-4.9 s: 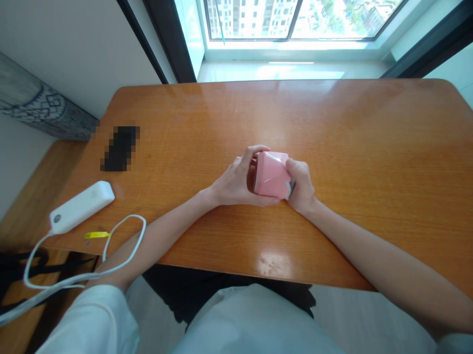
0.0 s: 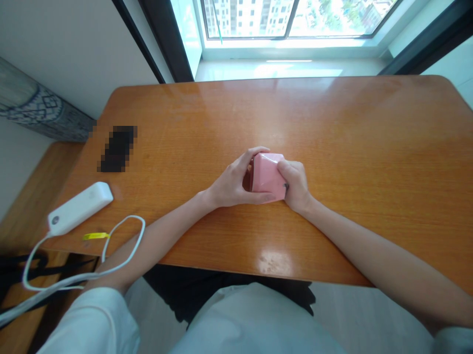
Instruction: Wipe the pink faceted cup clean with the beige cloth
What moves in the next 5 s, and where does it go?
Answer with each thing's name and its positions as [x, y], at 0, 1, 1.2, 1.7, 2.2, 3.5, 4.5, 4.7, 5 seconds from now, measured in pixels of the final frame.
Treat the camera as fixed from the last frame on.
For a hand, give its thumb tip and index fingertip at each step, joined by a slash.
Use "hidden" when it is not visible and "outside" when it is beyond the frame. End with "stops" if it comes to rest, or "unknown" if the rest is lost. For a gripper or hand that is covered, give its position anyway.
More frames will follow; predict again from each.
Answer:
left hand: [273, 205]/[270, 153] [273, 205]/[271, 153] [271, 211]/[271, 147] [268, 205]/[278, 162] [274, 204]/[269, 156] [272, 210]/[270, 150] [272, 202]/[268, 155] [268, 214]/[274, 154] [269, 208]/[277, 159]

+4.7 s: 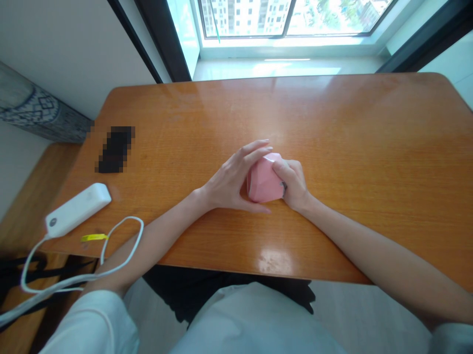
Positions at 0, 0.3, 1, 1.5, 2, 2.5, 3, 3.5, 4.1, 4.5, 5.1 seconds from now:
left hand: [266, 213]/[271, 153] [267, 207]/[275, 158] [265, 216]/[273, 154] [270, 207]/[269, 152] [265, 214]/[271, 155] [271, 203]/[269, 152] [267, 207]/[273, 156] [262, 210]/[271, 153] [264, 211]/[272, 151] [267, 204]/[276, 156] [267, 214]/[270, 147]
right hand: [272, 160]/[271, 182] [272, 158]/[271, 180] [273, 159]/[265, 178] [281, 158]/[269, 179] [274, 158]/[271, 183] [271, 161]/[271, 183] [281, 157]/[271, 179] [270, 163]/[276, 185] [267, 173]/[281, 191] [277, 152]/[266, 171] [274, 159]/[273, 182]

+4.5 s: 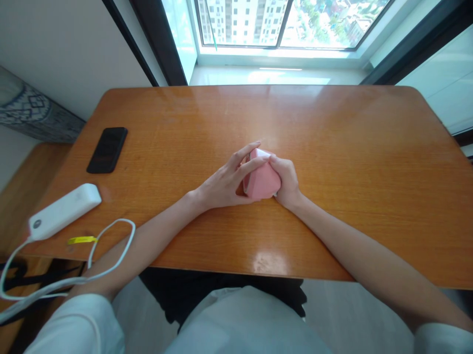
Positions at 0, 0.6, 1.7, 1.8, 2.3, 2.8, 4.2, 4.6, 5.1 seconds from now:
pink faceted cup: [262, 176] [259, 177] [258, 177] [261, 175] [259, 175] [257, 173] [235, 153] [236, 153] [241, 157]
beige cloth: hidden hidden hidden hidden hidden [273, 186] [258, 163] stops
left hand: [258, 205]/[266, 159] [259, 215]/[261, 150] [260, 214]/[260, 146] [261, 211]/[262, 151] [261, 209]/[263, 151] [256, 203]/[263, 151] [223, 141]/[250, 148] [220, 141]/[250, 156] [239, 170]/[247, 158]
right hand: [267, 155]/[257, 173] [264, 161]/[264, 184] [262, 163]/[267, 184] [268, 154]/[264, 174] [268, 165]/[263, 185] [271, 161]/[273, 188] [247, 178]/[239, 161] [240, 179]/[240, 177] [256, 175]/[249, 181]

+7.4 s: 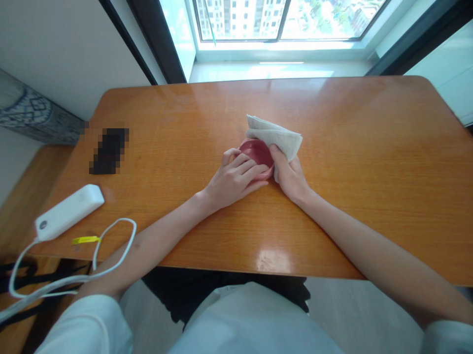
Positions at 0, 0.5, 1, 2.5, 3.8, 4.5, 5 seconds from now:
left hand: [264, 181]/[264, 174] [260, 180]/[264, 173] [254, 176]/[258, 177] [249, 174]/[257, 180] [259, 180]/[268, 176] [246, 173]/[257, 179] [249, 174]/[264, 175]

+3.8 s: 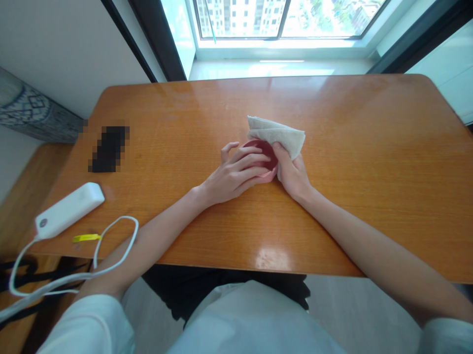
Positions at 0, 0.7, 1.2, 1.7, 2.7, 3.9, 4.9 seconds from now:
pink faceted cup: [261, 161] [262, 163] [261, 160] [260, 159] [257, 164] hidden [234, 168]
beige cloth: [279, 136] [280, 136] [280, 135] [281, 135] [276, 141] [261, 164] [250, 162]
left hand: [260, 178]/[269, 174] [247, 172]/[258, 178] [250, 172]/[265, 173] [251, 173]/[263, 175] [249, 163]/[251, 147] unknown
right hand: [274, 143]/[261, 141] [275, 143]/[263, 142] [275, 143]/[263, 141] [275, 143]/[264, 139] [268, 156]/[260, 148] [254, 179]/[251, 149] [252, 180]/[248, 147]

